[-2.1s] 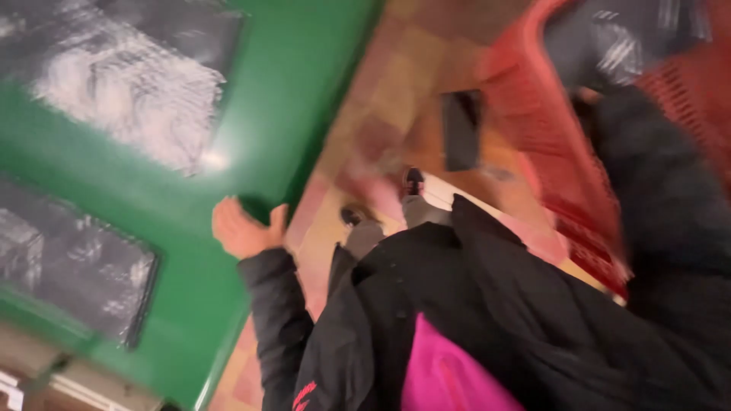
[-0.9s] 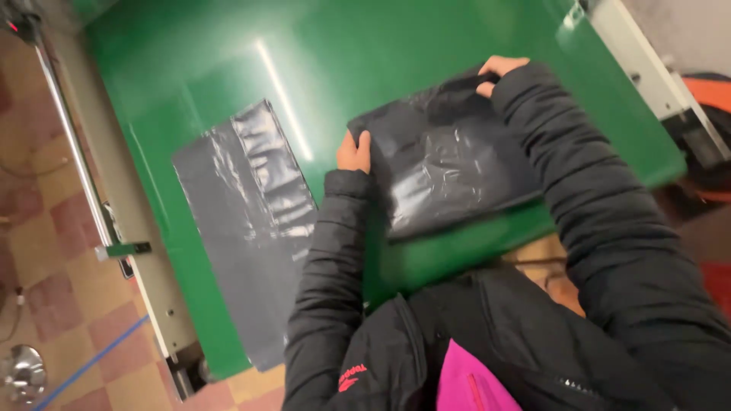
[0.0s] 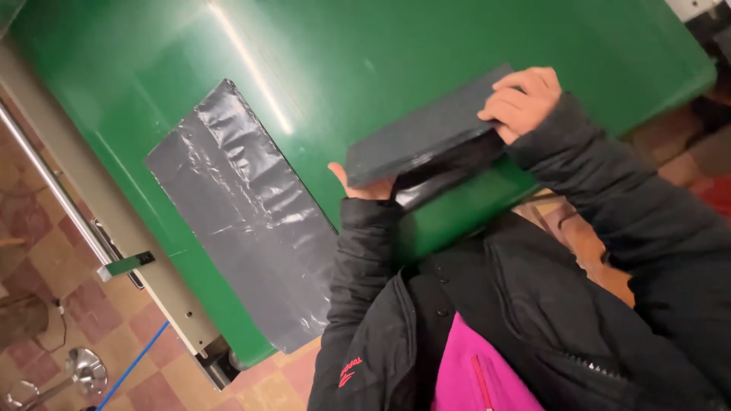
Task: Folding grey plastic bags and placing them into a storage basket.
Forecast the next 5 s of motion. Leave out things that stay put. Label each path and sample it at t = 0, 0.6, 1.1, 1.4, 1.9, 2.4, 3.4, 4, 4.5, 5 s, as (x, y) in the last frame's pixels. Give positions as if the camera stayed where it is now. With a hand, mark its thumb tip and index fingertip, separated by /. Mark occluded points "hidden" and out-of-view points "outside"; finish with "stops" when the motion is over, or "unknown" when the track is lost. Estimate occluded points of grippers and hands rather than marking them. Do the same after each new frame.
grey plastic bag: (432, 137) (465, 144) (462, 160) (464, 189) stops
grey plastic bag: (249, 215) (249, 215) (249, 215) (249, 215) (325, 210) (306, 216) (306, 201) (316, 224) (343, 220) (351, 222)
left hand: (329, 161)/(374, 132) (429, 206)/(423, 200) (420, 162)/(408, 165) (395, 210)/(376, 199) (316, 324)/(307, 312) (255, 316)/(249, 308) (229, 215)/(267, 197) (287, 281)/(278, 274) (298, 221)/(299, 238) (321, 254)/(311, 252)
right hand: (495, 112)/(486, 110) (451, 198)/(437, 187) (497, 166)/(482, 156) (490, 197)/(497, 173) (396, 290)/(368, 285) (384, 239)/(380, 230) (291, 182)/(284, 174) (325, 263)/(314, 256) (351, 253)/(345, 237) (369, 231)/(383, 212)

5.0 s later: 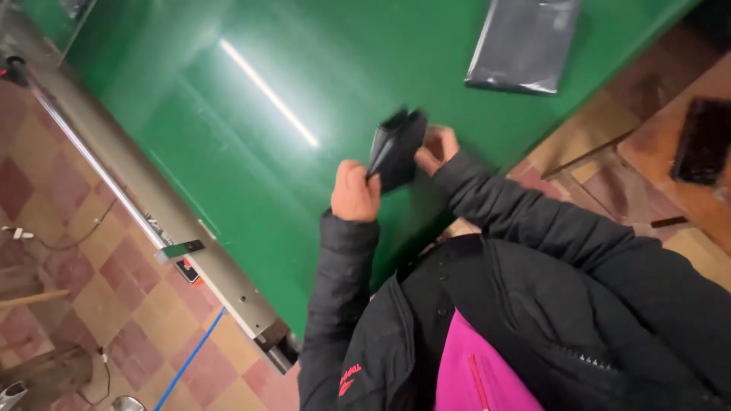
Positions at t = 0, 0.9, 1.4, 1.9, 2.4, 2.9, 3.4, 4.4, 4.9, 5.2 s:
grey plastic bag: (396, 151) (483, 63) outside outside outside outside outside hidden hidden hidden
grey plastic bag: hidden hidden hidden hidden hidden hidden (339, 16) (377, 109) (374, 43) (376, 31)
left hand: (375, 166)/(365, 164) (458, 59)/(445, 47) (722, 67)/outside (649, 95)/(663, 66) outside outside (645, 162)/(648, 130) (450, 151)/(448, 138) (325, 65)/(318, 61) (323, 65)/(311, 66)
right hand: (419, 151)/(429, 129) (497, 68)/outside outside outside outside outside outside (574, 75)/(556, 60) outside outside

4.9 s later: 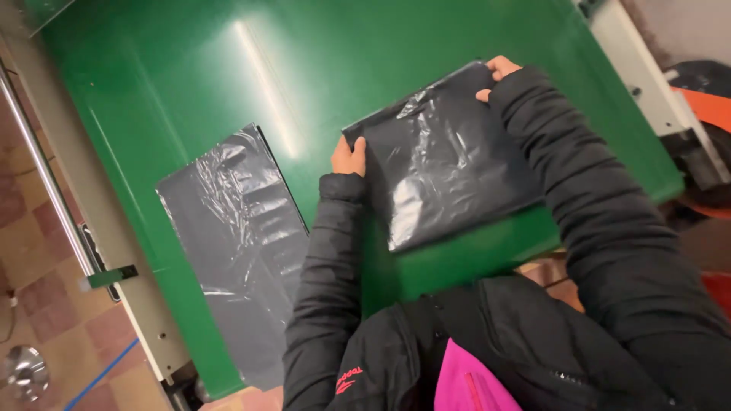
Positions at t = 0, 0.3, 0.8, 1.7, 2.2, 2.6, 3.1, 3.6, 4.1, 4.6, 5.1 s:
grey plastic bag: (440, 160) (451, 159) (463, 175) (464, 187) (456, 213) (459, 207) (524, 201) stops
grey plastic bag: (238, 245) (238, 245) (238, 245) (238, 245) (238, 245) (238, 245) (238, 245) (346, 223) (359, 203) (347, 225) (342, 206)
left hand: (363, 138)/(356, 128) (365, 142)/(350, 135) (372, 171)/(413, 155) (445, 226)/(421, 184) (424, 226)/(428, 243) (424, 209)/(412, 207) (380, 342)/(349, 314) (342, 373)/(319, 340) (264, 248)/(306, 261) (270, 226)/(263, 230) (264, 214)/(292, 201)
right hand: (480, 95)/(488, 69) (467, 108)/(464, 74) (503, 146)/(501, 134) (457, 191)/(463, 151) (457, 250)/(443, 239) (488, 208)/(488, 208) (415, 319)/(403, 304) (411, 320)/(391, 315) (387, 225)/(388, 217) (349, 176)/(352, 157) (332, 174)/(332, 167)

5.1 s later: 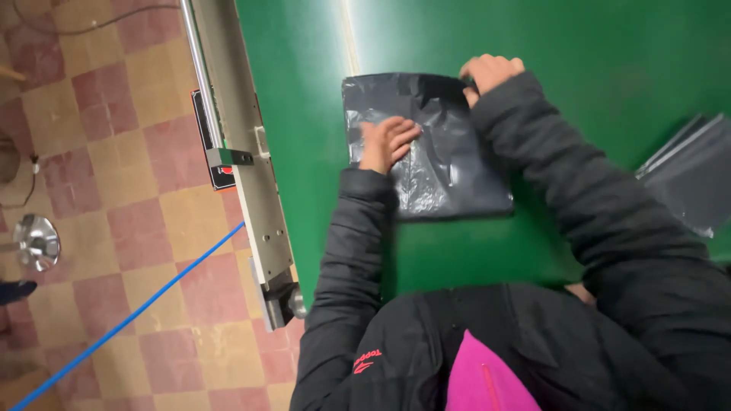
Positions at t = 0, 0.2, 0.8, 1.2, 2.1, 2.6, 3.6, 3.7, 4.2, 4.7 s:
grey plastic bag: (432, 146) (426, 174) (450, 193) (493, 199) (707, 194) (697, 176) outside outside outside hidden
left hand: (374, 125)/(401, 120) (333, 137)/(377, 134) (389, 221)/(387, 214) (437, 177)/(448, 198) (642, 162)/(632, 147) (658, 149)/(647, 127) outside (722, 287)/outside (649, 280)/(661, 255) (618, 273)/(632, 241)
right hand: (469, 97)/(473, 87) (491, 177)/(489, 172) (483, 221)/(479, 207) (482, 229)/(474, 211) (706, 198)/outside (700, 173)/outside outside outside outside (719, 209)/(679, 203)

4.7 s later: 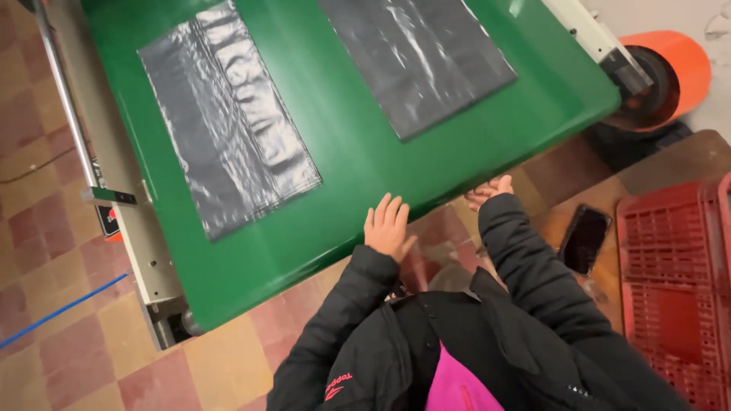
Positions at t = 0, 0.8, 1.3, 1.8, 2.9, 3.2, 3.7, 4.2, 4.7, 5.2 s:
grey plastic bag: (417, 55) (407, 136) (391, 135) (392, 128) (412, 158) (414, 169) (463, 181) stops
grey plastic bag: (228, 120) (228, 120) (228, 120) (228, 120) (228, 120) (228, 120) (228, 120) (271, 222) (287, 213) (294, 212)
left hand: (414, 236)/(406, 204) (388, 187)/(388, 182) (318, 107)/(309, 105) (372, 123)/(378, 113) (395, 190)/(394, 187) (384, 167)/(377, 173) (349, 254)/(324, 227) (266, 332)/(263, 320) (214, 218)/(213, 213) (214, 190)/(204, 188)
right hand: (508, 175)/(490, 180) (532, 154)/(533, 153) (419, 74)/(426, 46) (407, 71)/(407, 68) (412, 212)/(393, 201) (435, 189)/(429, 177) (417, 222)/(425, 192) (362, 295)/(341, 290) (326, 180)/(328, 172) (288, 162)/(287, 139)

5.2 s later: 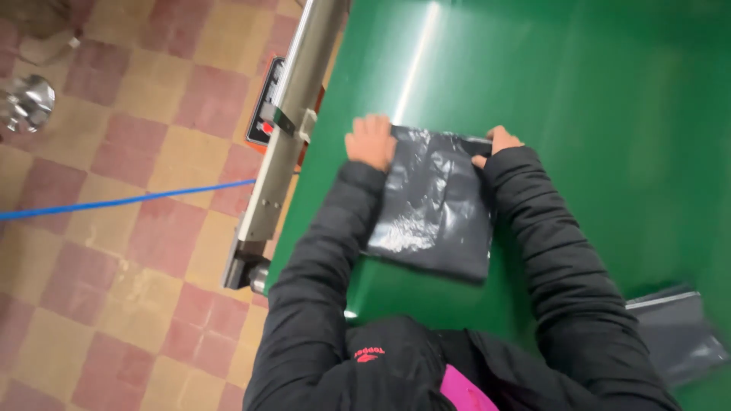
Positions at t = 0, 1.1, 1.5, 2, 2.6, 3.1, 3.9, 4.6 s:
grey plastic bag: (434, 200) (437, 218) (460, 225) (484, 255) (629, 274) (603, 269) outside outside
left hand: (397, 140)/(388, 132) (384, 239)/(383, 236) (423, 194)/(420, 217) (479, 240)/(474, 230) (624, 249)/(609, 240) (602, 255)/(600, 229) outside (539, 382)/(550, 364)
right hand: (475, 156)/(490, 134) (436, 249)/(438, 240) (452, 268)/(450, 252) (480, 273)/(487, 270) (647, 285)/(679, 288) (619, 277)/(647, 276) outside outside

